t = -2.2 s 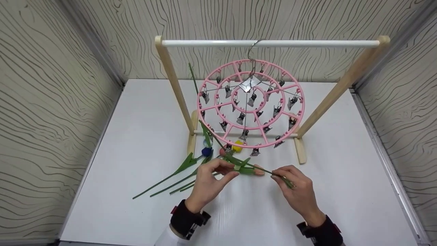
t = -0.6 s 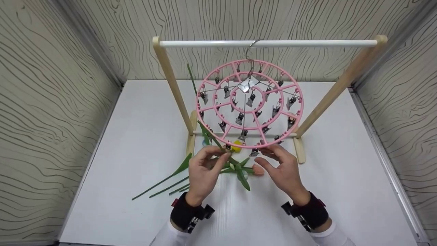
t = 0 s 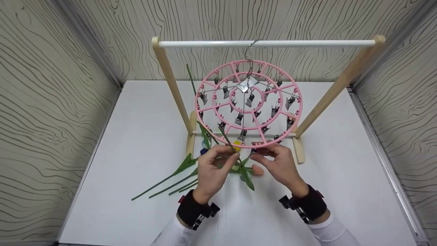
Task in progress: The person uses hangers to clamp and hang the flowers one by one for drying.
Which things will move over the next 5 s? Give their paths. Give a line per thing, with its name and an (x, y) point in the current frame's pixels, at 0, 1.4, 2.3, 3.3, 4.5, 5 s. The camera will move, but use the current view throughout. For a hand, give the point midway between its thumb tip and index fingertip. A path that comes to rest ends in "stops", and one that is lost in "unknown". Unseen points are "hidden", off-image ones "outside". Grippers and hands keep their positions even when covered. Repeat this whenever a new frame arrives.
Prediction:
light blue artificial tulip: (240, 163) (245, 162) (248, 160) (252, 158) (252, 160) (257, 156)
peach artificial tulip: (229, 171) (229, 171) (229, 171) (222, 171) (239, 187) (245, 185)
left hand: (242, 159) (249, 161) (243, 162) (216, 184) (225, 196) (231, 192)
right hand: (257, 158) (255, 165) (254, 163) (259, 161) (260, 161) (271, 167)

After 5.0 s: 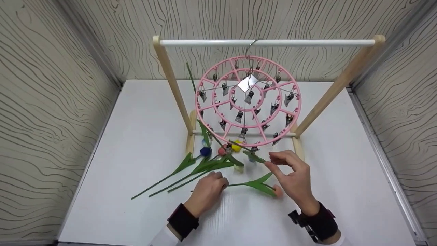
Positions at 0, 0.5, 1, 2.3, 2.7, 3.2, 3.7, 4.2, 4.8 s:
peach artificial tulip: (244, 184) (253, 181) (260, 181) (259, 176) (258, 176) (257, 179) (256, 178) stops
left hand: (231, 191) (239, 186) (246, 184) (251, 172) (254, 169) stops
right hand: (271, 166) (259, 185) (256, 187) (263, 182) (261, 180) (265, 178) (291, 148) (288, 134) (291, 140)

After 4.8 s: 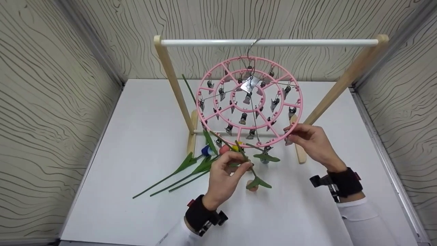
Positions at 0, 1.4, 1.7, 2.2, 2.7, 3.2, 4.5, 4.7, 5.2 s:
peach artificial tulip: (255, 176) (253, 171) (254, 169) (258, 167) (261, 167) (266, 165) (272, 154) (271, 149) (276, 150)
left hand: (254, 168) (255, 167) (257, 167) (261, 165) (262, 163) (255, 168) (196, 183) (195, 185) (192, 186)
right hand: (292, 140) (280, 163) (275, 165) (272, 166) (270, 166) (274, 164) (283, 154) (286, 154) (292, 161)

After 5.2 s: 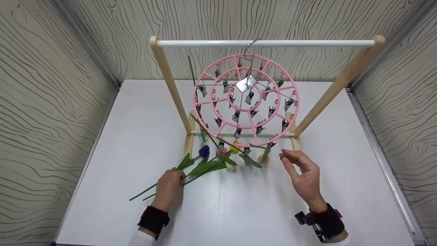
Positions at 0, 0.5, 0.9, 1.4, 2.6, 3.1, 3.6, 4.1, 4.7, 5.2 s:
coral pink artificial tulip: (188, 176) (181, 180) (190, 186) (224, 189) (254, 185) (255, 181) (253, 180) (251, 180) stops
left hand: (189, 186) (179, 188) (189, 193) (219, 194) (246, 189) (251, 191) (246, 175) stops
right hand: (288, 161) (282, 171) (270, 181) (248, 195) (252, 193) (261, 189) (257, 188) (254, 188) (270, 177) (298, 141)

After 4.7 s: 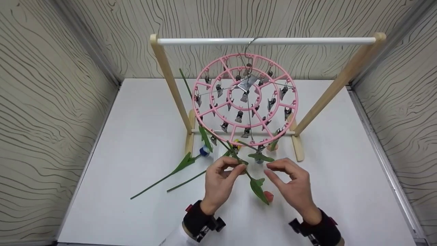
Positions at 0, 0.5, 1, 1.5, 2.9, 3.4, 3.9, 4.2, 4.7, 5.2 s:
coral pink artificial tulip: (251, 179) (249, 178) (250, 178) (250, 178) (250, 178) (249, 177) (247, 177) (245, 177) (240, 176) (240, 175)
right hand: (270, 174) (298, 138) (298, 116) (294, 114) (292, 115) (294, 122) (297, 133) (297, 141) (290, 154) (283, 160)

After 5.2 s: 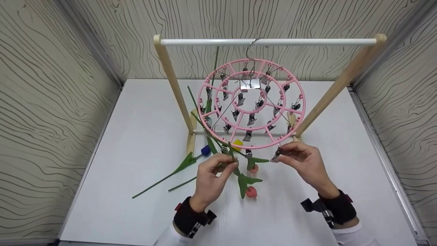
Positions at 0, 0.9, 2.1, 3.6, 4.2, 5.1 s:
coral pink artificial tulip: (241, 175) (248, 171) (255, 166) (264, 155) stops
yellow artificial tulip: (207, 171) (207, 171) (207, 171) (208, 170) (209, 170) (205, 182)
left hand: (243, 169) (253, 167) (261, 165) (214, 176) (207, 182) (199, 191)
right hand: (284, 160) (271, 165) (265, 165) (275, 157) (278, 155) (278, 154)

